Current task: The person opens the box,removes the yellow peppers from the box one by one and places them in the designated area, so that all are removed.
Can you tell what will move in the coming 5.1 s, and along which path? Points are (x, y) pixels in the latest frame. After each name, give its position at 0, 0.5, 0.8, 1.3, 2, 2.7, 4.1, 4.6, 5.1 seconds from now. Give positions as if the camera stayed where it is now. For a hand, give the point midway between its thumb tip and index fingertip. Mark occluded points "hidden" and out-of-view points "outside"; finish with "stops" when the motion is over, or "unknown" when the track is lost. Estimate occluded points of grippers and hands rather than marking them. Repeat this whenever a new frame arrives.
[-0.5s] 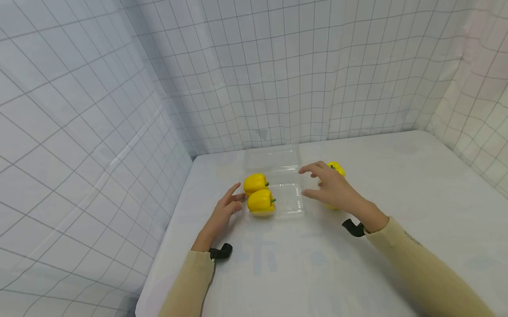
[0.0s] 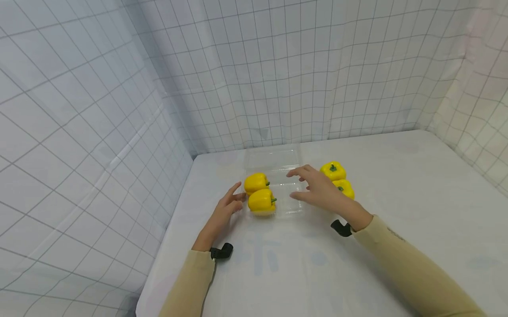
right hand: (281, 186) (268, 191) (263, 193) (255, 198) (256, 200) (256, 200) (259, 198) (260, 196) (261, 194)

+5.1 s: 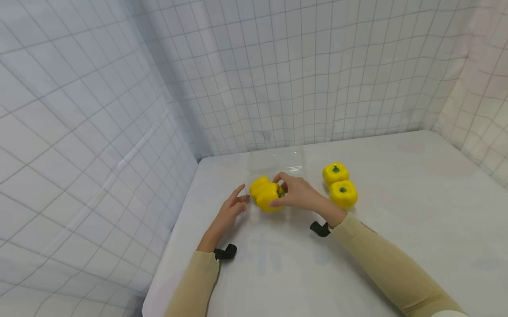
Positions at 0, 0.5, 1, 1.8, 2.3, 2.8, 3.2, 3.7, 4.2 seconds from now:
yellow bell pepper: (270, 197) (273, 195) (276, 191) (290, 176) (302, 167) (316, 159) (326, 155) (339, 153) (350, 149)
right hand: (264, 194) (266, 193) (268, 190) (285, 175) (298, 165) (310, 158) (320, 154) (331, 150) (342, 147)

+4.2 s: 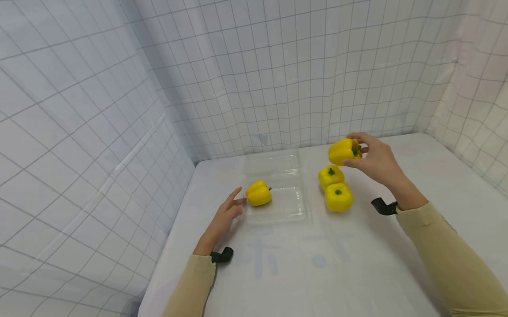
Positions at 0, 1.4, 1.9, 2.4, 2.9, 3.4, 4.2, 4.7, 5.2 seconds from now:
yellow bell pepper: (344, 151) (356, 164) (354, 169) (354, 175) stops
right hand: (337, 149) (344, 162) (342, 168) (341, 173) (338, 174) (339, 171) (327, 163) (316, 164) (306, 168)

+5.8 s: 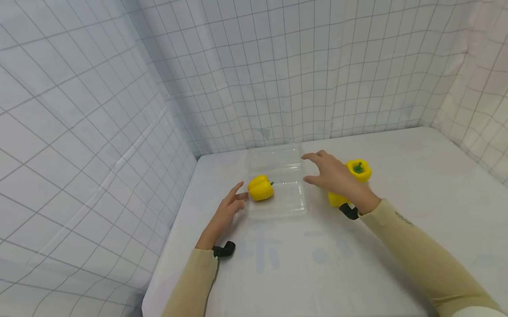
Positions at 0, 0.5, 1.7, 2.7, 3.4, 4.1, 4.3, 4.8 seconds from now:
right hand: (295, 169) (286, 175) (259, 186) (254, 189) (256, 189) (258, 185) stops

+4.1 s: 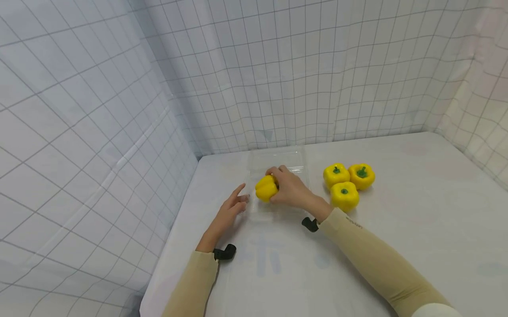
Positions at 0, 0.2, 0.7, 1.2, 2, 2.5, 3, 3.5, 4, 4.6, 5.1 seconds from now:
yellow bell pepper: (268, 188) (268, 187) (267, 184) (271, 181) (286, 174) (298, 170) (311, 169) (319, 170) (328, 170) (340, 167) (348, 166)
right hand: (261, 188) (260, 186) (259, 184) (263, 181) (276, 173) (289, 169) (302, 168) (309, 168) (319, 169) (330, 166) (339, 165)

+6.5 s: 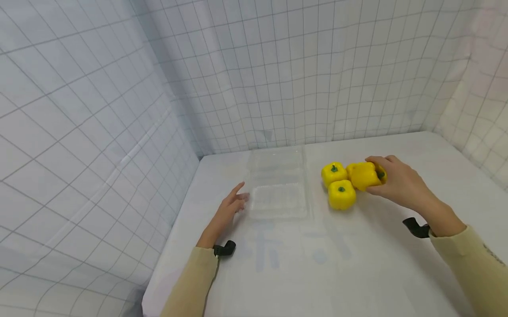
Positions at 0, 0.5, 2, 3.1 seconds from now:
yellow bell pepper: (367, 175) (368, 183) (364, 191) (362, 193)
right hand: (357, 175) (359, 182) (352, 190) (347, 180)

